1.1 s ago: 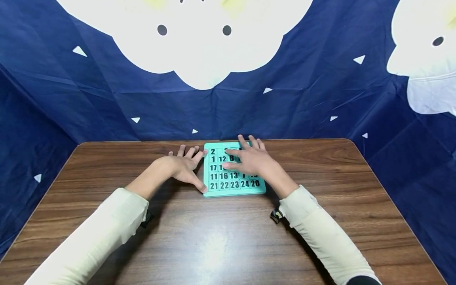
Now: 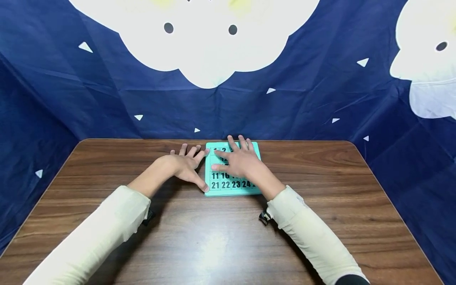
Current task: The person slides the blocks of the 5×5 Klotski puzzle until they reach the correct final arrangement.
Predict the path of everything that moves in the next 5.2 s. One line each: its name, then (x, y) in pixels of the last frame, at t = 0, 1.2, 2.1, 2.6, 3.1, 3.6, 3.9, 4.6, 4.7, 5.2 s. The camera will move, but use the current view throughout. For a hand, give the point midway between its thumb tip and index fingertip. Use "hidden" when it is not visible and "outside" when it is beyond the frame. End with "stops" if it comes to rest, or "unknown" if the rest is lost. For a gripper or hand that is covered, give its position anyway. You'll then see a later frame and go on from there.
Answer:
turquoise tile number 6: hidden (224, 158) (224, 158) (224, 158) (224, 158) (224, 158) (224, 159) (215, 158) stops
turquoise tile number 12: (220, 158) (220, 158) (220, 158) (220, 158) (220, 158) (215, 167) stops
turquoise tile number 18: (224, 167) (224, 167) (224, 167) (234, 166) hidden hidden hidden (235, 167) stops
turquoise tile number 17: (215, 167) (215, 167) (215, 167) (215, 167) (225, 166) stops
right hand: (207, 160) (218, 168) unknown

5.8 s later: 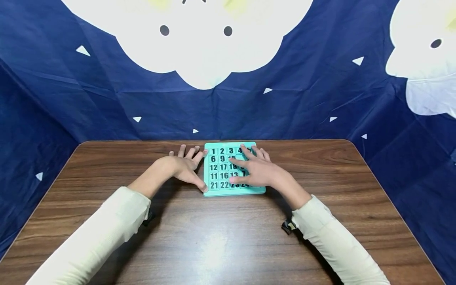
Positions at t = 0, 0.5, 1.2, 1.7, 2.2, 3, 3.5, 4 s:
turquoise tile number 18: (233, 167) (233, 167) (233, 167) (234, 176) (234, 175) (234, 175) (243, 175) hidden
turquoise tile number 7: (244, 174) (243, 173) (242, 166) (242, 166) (232, 166) stops
turquoise tile number 13: (234, 175) (234, 175) (243, 175) hidden hidden (243, 170) (242, 166) (242, 166)
turquoise tile number 16: (224, 176) (224, 176) (224, 176) (224, 176) (224, 176) (224, 176) (224, 176) (234, 174)
right hand: (224, 170) (235, 182) (235, 182) (228, 183) (223, 177) (234, 179) (230, 183) (221, 180)

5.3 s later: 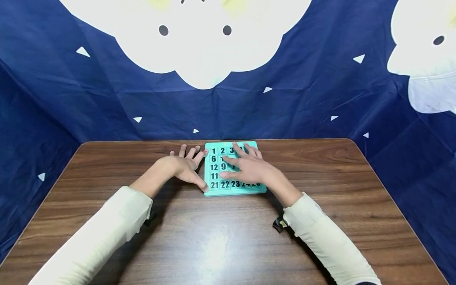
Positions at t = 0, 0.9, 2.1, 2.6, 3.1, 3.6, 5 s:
turquoise tile number 8: hidden hidden hidden hidden (240, 158) (228, 158) (228, 158)
turquoise tile number 7: hidden (232, 158) (233, 158) (227, 158) (222, 159) stops
right hand: (216, 167) (218, 167) (214, 173) (213, 165) (228, 165) (231, 172) (207, 175)

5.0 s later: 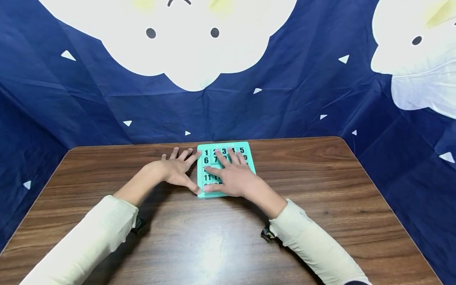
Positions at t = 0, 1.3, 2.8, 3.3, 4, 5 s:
turquoise tile number 12: (207, 169) (216, 167) stops
right hand: (200, 177) (204, 167) (219, 171) (217, 167) (213, 167) (196, 170)

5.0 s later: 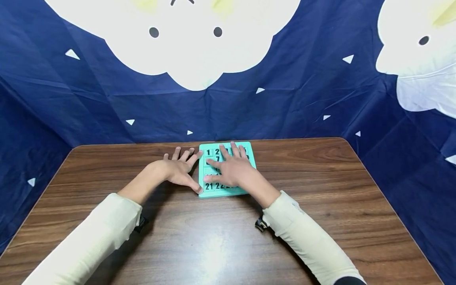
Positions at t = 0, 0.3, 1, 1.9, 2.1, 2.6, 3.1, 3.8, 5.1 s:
turquoise tile number 18: (239, 175) (239, 175) (239, 175) (239, 175) (239, 175) (239, 175) (238, 174) (230, 174) (230, 174)
turquoise tile number 11: (209, 177) (209, 177) (209, 177) (208, 168) stops
right hand: (198, 169) (206, 166) (241, 172) (203, 176) (213, 171) unknown

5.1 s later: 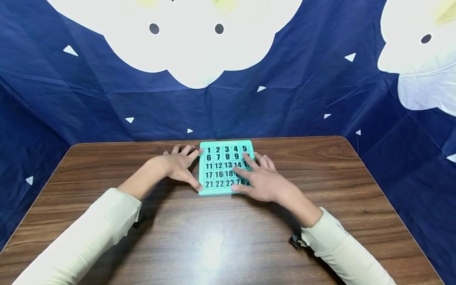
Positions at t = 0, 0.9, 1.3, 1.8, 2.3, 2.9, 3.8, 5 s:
turquoise tile number 12: (219, 165) (219, 165) (219, 165) (210, 167) stops
turquoise tile number 18: (229, 173) (229, 173) (229, 173) (229, 173) (229, 173) (229, 173) (229, 173) (250, 174)
turquoise tile number 17: (209, 175) (218, 175) stops
turquoise tile number 13: (228, 165) (228, 165) (228, 165) (228, 165) (228, 165) (219, 166) stops
turquoise tile number 11: (209, 166) (209, 166) (210, 175) stops
right hand: (225, 177) (207, 181) (200, 183) (199, 175) (208, 173) (210, 170) unknown

